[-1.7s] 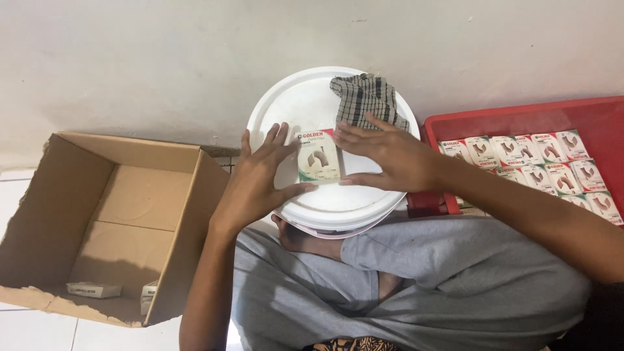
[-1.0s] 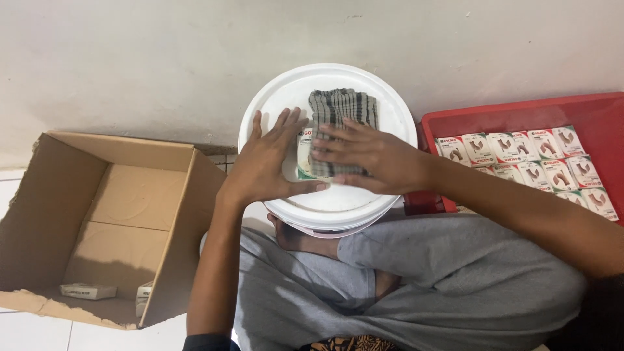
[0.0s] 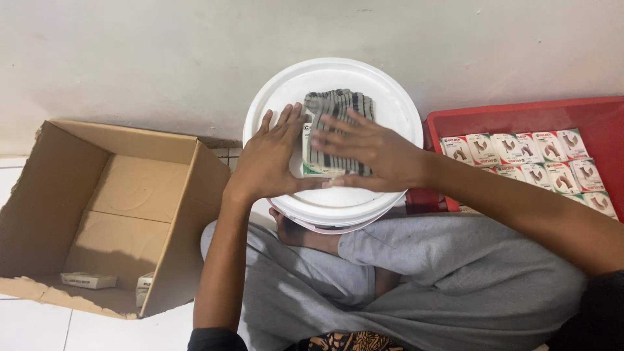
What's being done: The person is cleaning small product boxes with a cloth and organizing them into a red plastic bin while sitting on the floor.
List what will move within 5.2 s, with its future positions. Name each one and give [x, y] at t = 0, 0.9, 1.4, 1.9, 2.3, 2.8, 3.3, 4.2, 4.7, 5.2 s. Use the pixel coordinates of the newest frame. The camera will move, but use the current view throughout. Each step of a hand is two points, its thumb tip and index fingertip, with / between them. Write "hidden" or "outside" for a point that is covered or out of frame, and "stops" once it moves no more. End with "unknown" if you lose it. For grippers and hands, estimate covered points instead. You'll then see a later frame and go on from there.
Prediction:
grey checked cloth: [338, 127] [334, 131] [367, 102] [366, 114] stops
small white Golden product box: [318, 152] [321, 151] [323, 150] [319, 150] [381, 110] outside outside [546, 158] [538, 154] hidden
left hand: [331, 191]/[308, 119] [326, 189]/[307, 119] [329, 190]/[306, 120] [326, 189]/[295, 130] [382, 154]/[349, 72] [603, 150]/[600, 90] outside/[619, 142] [542, 175]/[533, 137] [534, 161]/[541, 137] [562, 168]/[570, 135]
right hand: [334, 184]/[311, 147] [332, 179]/[304, 162] [363, 141]/[346, 116] [327, 186]/[336, 127] [389, 151]/[411, 69] unknown

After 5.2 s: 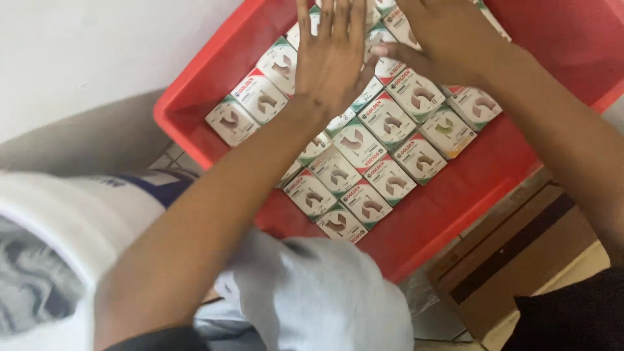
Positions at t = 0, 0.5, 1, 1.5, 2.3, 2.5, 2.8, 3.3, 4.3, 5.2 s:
grey checked cloth: [34, 278] [34, 278] [34, 278] [34, 278] [34, 278] [34, 278] [34, 278] [34, 278] [34, 278] outside
left hand: [382, 46]/outside [121, 328]/outside outside outside outside outside outside outside outside outside
right hand: [379, 51]/outside outside outside outside outside outside outside outside unknown

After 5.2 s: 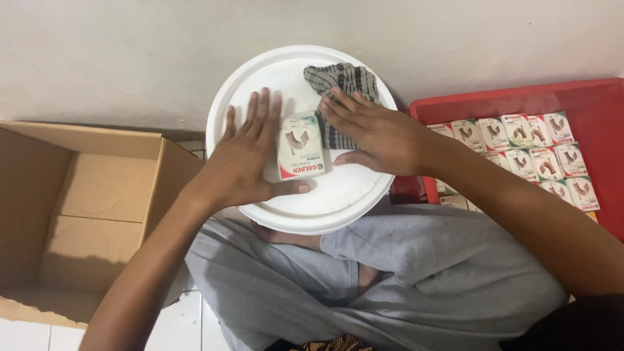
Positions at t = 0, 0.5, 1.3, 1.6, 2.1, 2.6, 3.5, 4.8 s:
grey checked cloth: [343, 98] [319, 105] [319, 112] [315, 109] [314, 106] [316, 106] [311, 108] [306, 129]
left hand: [309, 192]/[279, 99] [308, 192]/[294, 112] [306, 192]/[281, 110] stops
right hand: [337, 162]/[322, 108] [327, 162]/[303, 136] [313, 194]/[290, 143] [310, 185]/[286, 133] [309, 184]/[286, 129] [308, 186]/[283, 139] [307, 187]/[281, 140] [315, 213]/[282, 174]

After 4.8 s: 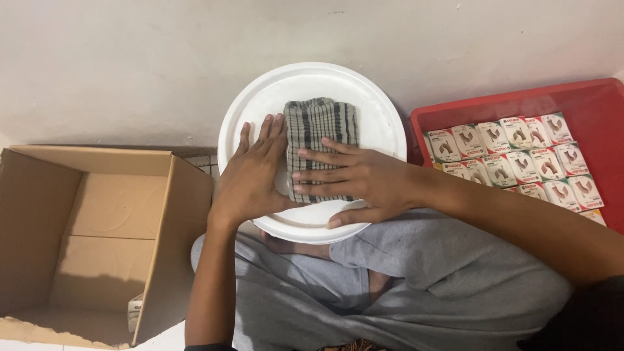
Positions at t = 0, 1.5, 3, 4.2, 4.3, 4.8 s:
grey checked cloth: [322, 144] [350, 98] [350, 98] [324, 137] [325, 134] [325, 127]
small white Golden product box: hidden [306, 150] [306, 160] [295, 161] [299, 161] [306, 162]
left hand: [311, 203]/[292, 125] [308, 188]/[289, 111] [311, 207]/[283, 129] [308, 201]/[287, 125] [310, 200]/[288, 125] [314, 200]/[289, 126]
right hand: [329, 223]/[296, 187] [322, 177]/[318, 112] [332, 193]/[320, 133] [324, 215]/[291, 176] [321, 205]/[290, 163] [315, 197]/[288, 150]

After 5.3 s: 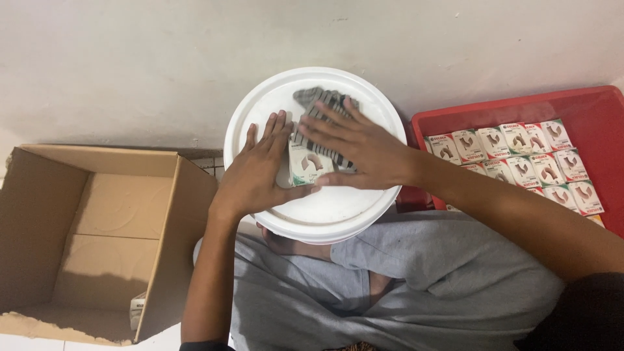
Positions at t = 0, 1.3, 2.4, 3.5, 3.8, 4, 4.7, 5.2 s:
grey checked cloth: [330, 119] [325, 126] [327, 120] [346, 106] stops
small white Golden product box: [310, 161] [311, 164] [312, 162] [313, 158] [310, 158] [311, 156] [520, 92] [572, 137]
left hand: [318, 194]/[293, 128] [319, 193]/[293, 124] [319, 194]/[293, 126] [319, 196]/[291, 127] [323, 194]/[284, 126] [325, 191]/[283, 132] [501, 135]/[490, 48] [559, 165]/[547, 106]
right hand: [320, 190]/[295, 136] [317, 202]/[289, 154] [317, 187]/[294, 137] [334, 200]/[321, 123] [328, 189]/[321, 126] [328, 189]/[323, 126] [525, 140]/[557, 63] [578, 169]/[601, 126]

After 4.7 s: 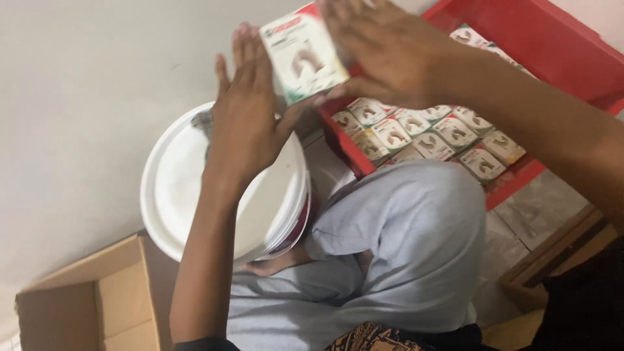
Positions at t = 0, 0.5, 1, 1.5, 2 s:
small white Golden product box: [304, 56] [437, 47] [425, 109] [409, 117] hidden
left hand: [320, 98]/[257, 33] [442, 77]/[404, 30] [432, 129]/[400, 98] [422, 131]/[391, 99] [377, 112]/[346, 66]
right hand: [332, 95]/[317, 14] [453, 74]/[454, 23] [439, 124]/[434, 93] [428, 130]/[417, 99] [375, 113]/[374, 71]

